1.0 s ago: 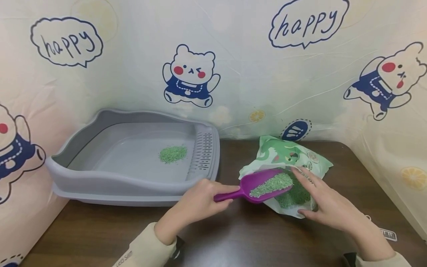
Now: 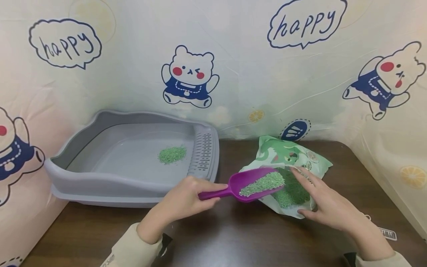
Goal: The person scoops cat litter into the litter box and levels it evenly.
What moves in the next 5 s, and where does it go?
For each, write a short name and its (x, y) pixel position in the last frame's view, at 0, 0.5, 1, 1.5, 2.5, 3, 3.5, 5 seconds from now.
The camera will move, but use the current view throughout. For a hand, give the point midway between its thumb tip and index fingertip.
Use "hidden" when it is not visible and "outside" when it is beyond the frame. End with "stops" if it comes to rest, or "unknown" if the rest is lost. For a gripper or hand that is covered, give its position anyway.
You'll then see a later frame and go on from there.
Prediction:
purple plastic scoop: (246, 186) (235, 183) (222, 177) (206, 170) (182, 155) (173, 152) (162, 148) (147, 147)
left hand: (218, 196) (208, 193) (193, 189) (177, 184) (154, 169) (146, 165) (136, 161) (120, 156)

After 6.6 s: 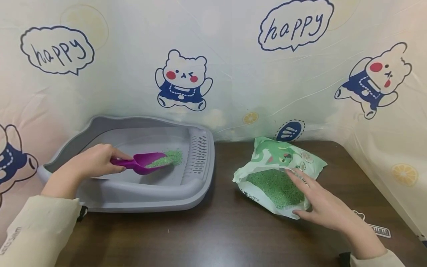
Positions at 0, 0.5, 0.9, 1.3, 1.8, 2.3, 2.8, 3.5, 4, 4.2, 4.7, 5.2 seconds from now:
purple plastic scoop: (145, 163) (143, 165) (142, 165) (142, 165) (142, 164) (143, 164) (148, 164) (156, 158) (165, 163) (170, 167) (187, 175) (201, 180)
left hand: (122, 167) (123, 167) (122, 167) (122, 167) (122, 166) (119, 167) (122, 169) (127, 169) (136, 175) (141, 178) (157, 186) (169, 190)

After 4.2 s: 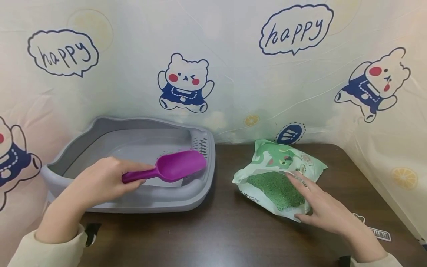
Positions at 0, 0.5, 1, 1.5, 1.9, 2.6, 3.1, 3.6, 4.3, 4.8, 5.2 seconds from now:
purple plastic scoop: (172, 168) (189, 176) (202, 181) (215, 187) (227, 190) (247, 190) (256, 188) (259, 188) (254, 191) stops
left hand: (143, 178) (159, 187) (171, 191) (185, 195) (198, 195) (221, 193) (234, 190) (240, 190) (235, 194) stops

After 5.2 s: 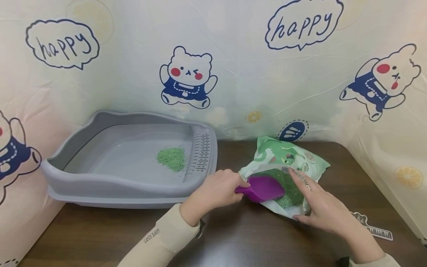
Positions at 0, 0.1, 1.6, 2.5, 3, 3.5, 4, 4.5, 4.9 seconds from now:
purple plastic scoop: (260, 189) (260, 189) (270, 184) (265, 187) (261, 191) (258, 189) (254, 188) (247, 186) (238, 182)
left hand: (240, 190) (240, 190) (254, 188) (243, 194) (239, 199) (233, 199) (227, 199) (218, 198) (211, 194)

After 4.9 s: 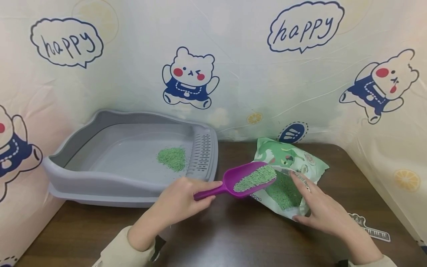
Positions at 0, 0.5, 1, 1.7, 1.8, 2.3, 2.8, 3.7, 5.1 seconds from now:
purple plastic scoop: (240, 182) (231, 175) (216, 168) (190, 154) (186, 153) (167, 148) (153, 145) (143, 149) (143, 162)
left hand: (212, 193) (204, 188) (190, 182) (164, 171) (159, 170) (142, 165) (129, 160) (119, 159) (121, 164)

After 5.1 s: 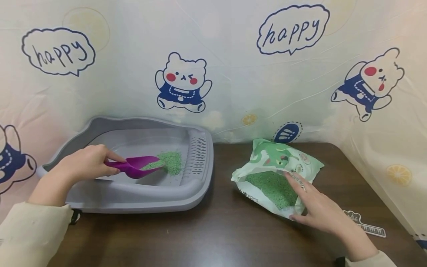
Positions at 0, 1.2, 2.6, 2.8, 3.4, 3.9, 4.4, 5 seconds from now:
purple plastic scoop: (138, 167) (136, 166) (157, 143) (165, 141) (209, 147) (227, 155) (234, 161) (235, 165)
left hand: (116, 169) (115, 166) (132, 154) (139, 153) (188, 160) (210, 166) (218, 169) (221, 169)
right hand: (282, 195) (281, 195) (280, 201) (282, 204) (296, 211) (300, 211) (305, 212) (311, 212)

